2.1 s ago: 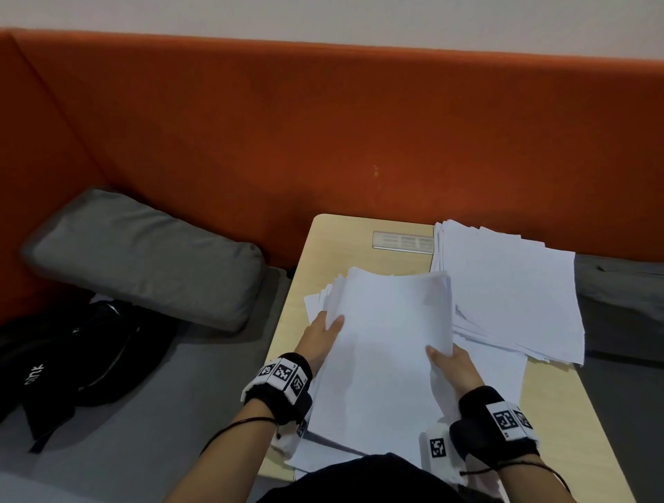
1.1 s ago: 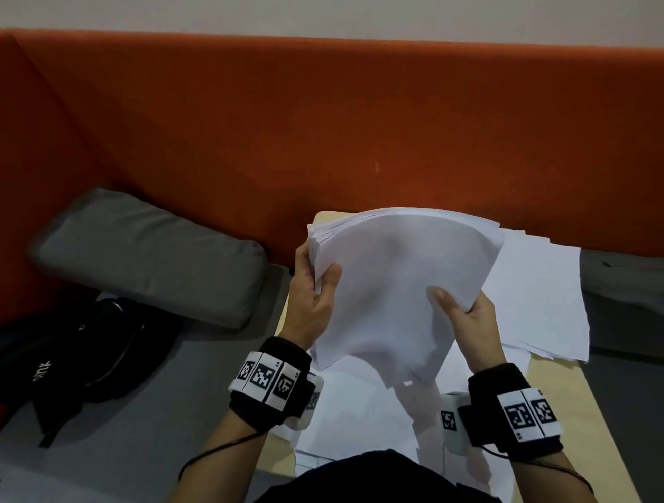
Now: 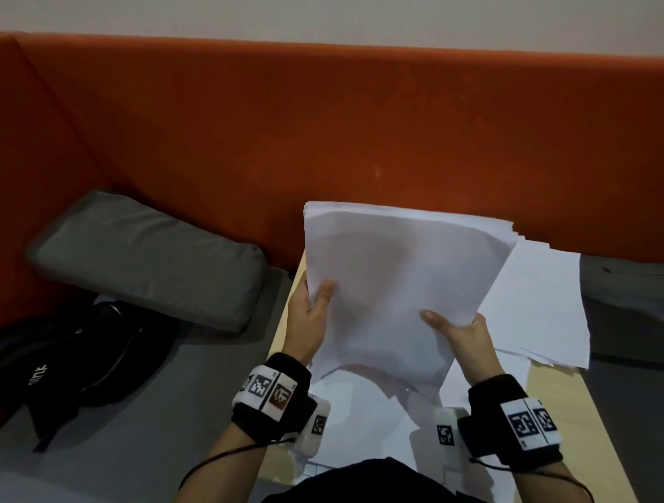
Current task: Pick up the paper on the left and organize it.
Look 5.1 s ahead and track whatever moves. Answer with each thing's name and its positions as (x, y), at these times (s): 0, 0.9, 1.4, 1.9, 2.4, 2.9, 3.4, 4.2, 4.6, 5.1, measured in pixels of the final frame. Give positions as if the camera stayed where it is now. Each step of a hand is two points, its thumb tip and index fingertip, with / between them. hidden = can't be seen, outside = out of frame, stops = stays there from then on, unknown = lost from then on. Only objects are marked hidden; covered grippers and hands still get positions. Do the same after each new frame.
stack of white paper: (392, 290) (402, 361) (401, 364) (400, 365) (400, 364) (399, 364) (399, 364) (393, 344) (407, 312) (417, 259)
left hand: (330, 277)/(327, 258) (327, 333)/(320, 322) (327, 337)/(332, 312) (326, 337)/(332, 311) (333, 340)/(331, 311) (333, 337)/(329, 322) (341, 341)/(334, 308) (354, 308)/(339, 297) (361, 300)/(359, 271) (363, 259)/(340, 236)
right hand: (420, 312)/(426, 301) (449, 348)/(455, 351) (449, 352)/(453, 353) (449, 353)/(454, 353) (449, 352)/(454, 354) (448, 352)/(452, 353) (448, 353)/(452, 354) (437, 337)/(438, 333) (442, 312)/(462, 300) (452, 284)/(459, 274)

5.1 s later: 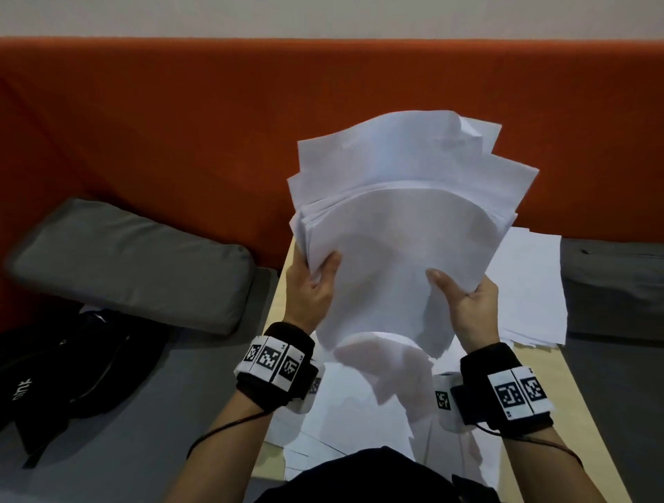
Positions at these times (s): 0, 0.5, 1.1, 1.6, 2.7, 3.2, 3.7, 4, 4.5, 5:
stack of white paper: (395, 249) (389, 282) (384, 282) (385, 275) (396, 365) stops
left hand: (341, 252)/(318, 230) (347, 268)/(310, 233) (333, 243)/(302, 217) (341, 264)/(328, 249) (318, 331)/(315, 304) (321, 333)/(315, 310) (319, 328)/(313, 319) (325, 329)/(317, 315) (328, 330)/(316, 310) (333, 331)/(321, 306)
right hand: (431, 272)/(437, 262) (426, 283)/(438, 261) (437, 252)/(442, 236) (421, 271)/(425, 270) (440, 339)/(445, 341) stops

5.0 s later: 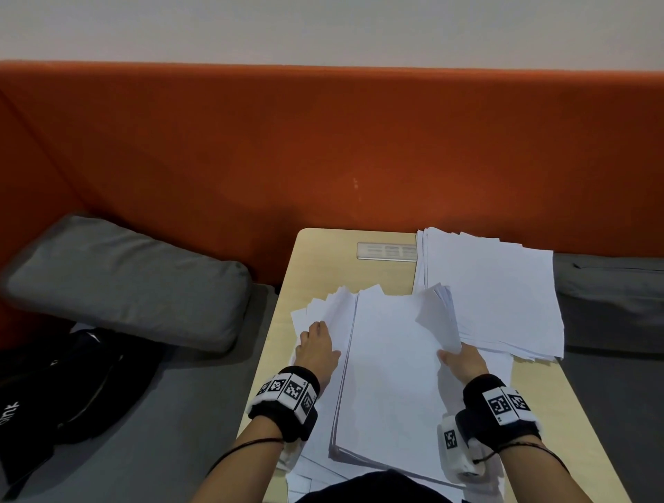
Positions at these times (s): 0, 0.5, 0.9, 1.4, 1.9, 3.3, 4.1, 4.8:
stack of white paper: (395, 382) (395, 382) (395, 382) (395, 381) (373, 370) (383, 298) (387, 292) (387, 385)
left hand: (334, 347)/(322, 322) (339, 351)/(322, 318) (335, 343)/(327, 319) (318, 339)/(319, 332) (340, 329)/(332, 326) (323, 258)/(302, 238) (339, 263)/(330, 246) (316, 350)/(306, 333)
right hand: (440, 354)/(445, 355) (440, 354)/(445, 355) (439, 353)/(445, 355) (441, 355)/(446, 358) (413, 348)/(418, 348) (483, 256)/(424, 255) (422, 272)/(426, 270) (431, 344)/(432, 343)

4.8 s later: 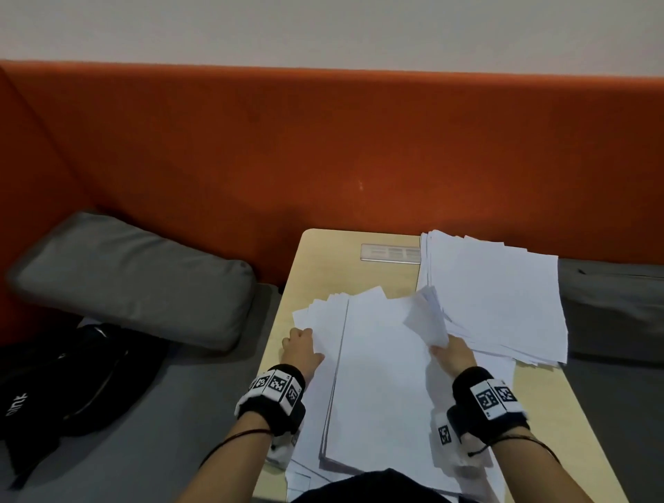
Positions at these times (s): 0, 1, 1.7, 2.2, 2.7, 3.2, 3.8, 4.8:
stack of white paper: (388, 386) (387, 385) (387, 385) (385, 375) (375, 378) stops
left hand: (318, 350)/(308, 332) (321, 350)/(313, 320) (319, 348)/(315, 332) (311, 337)/(309, 335) (314, 345)/(303, 320) (312, 342)/(313, 329) (323, 346)/(310, 310) (312, 340)/(319, 344)

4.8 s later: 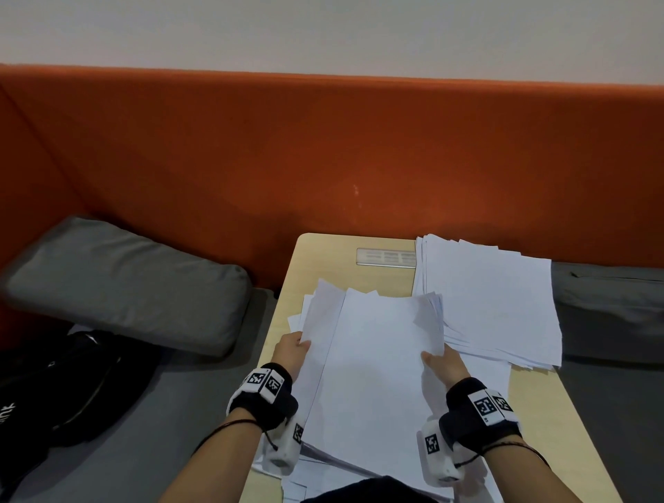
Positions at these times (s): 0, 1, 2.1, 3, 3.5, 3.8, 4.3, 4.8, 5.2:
stack of white paper: (371, 382) (377, 260) (373, 377) (371, 378) (371, 378) (371, 379) (371, 378) (351, 379) (367, 305)
left hand: (308, 345)/(315, 349) (333, 261)/(316, 247) (302, 351)/(294, 342) (304, 348)/(301, 322) (309, 349)/(306, 324) (308, 351)/(304, 322) (315, 344)/(308, 324) (324, 348)/(323, 333) (317, 284)/(317, 262)
right hand: (425, 356)/(424, 352) (410, 273)/(410, 273) (412, 351)/(418, 354) (412, 357)/(415, 359) (411, 357)/(414, 361) (410, 357)/(415, 361) (410, 356)/(416, 360) (389, 361)/(392, 362) (395, 304)/(399, 294)

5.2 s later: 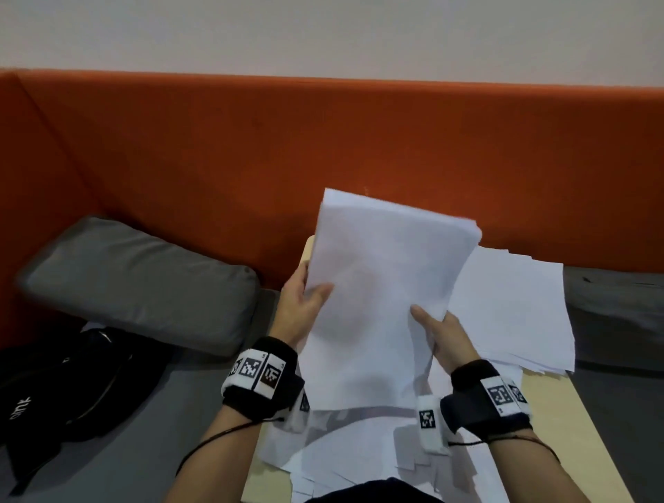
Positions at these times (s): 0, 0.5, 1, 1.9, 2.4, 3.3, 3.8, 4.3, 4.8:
stack of white paper: (378, 306) (381, 292) (382, 291) (389, 283) (378, 291) (384, 371) (383, 371) (365, 375) (392, 311)
left hand: (328, 284)/(329, 262) (322, 264)/(317, 254) (335, 278)/(311, 248) (343, 252)/(333, 236) (337, 302)/(329, 286) (312, 348)/(316, 334) (311, 354)/(316, 347) (317, 332)/(318, 334) (351, 298)/(342, 272)
right hand: (406, 305)/(409, 295) (418, 286)/(417, 285) (418, 295)/(421, 279) (415, 278)/(425, 271) (410, 302)/(410, 298) (421, 361)/(430, 363) (424, 362)/(430, 364) (404, 362)/(409, 363) (420, 315)/(420, 306)

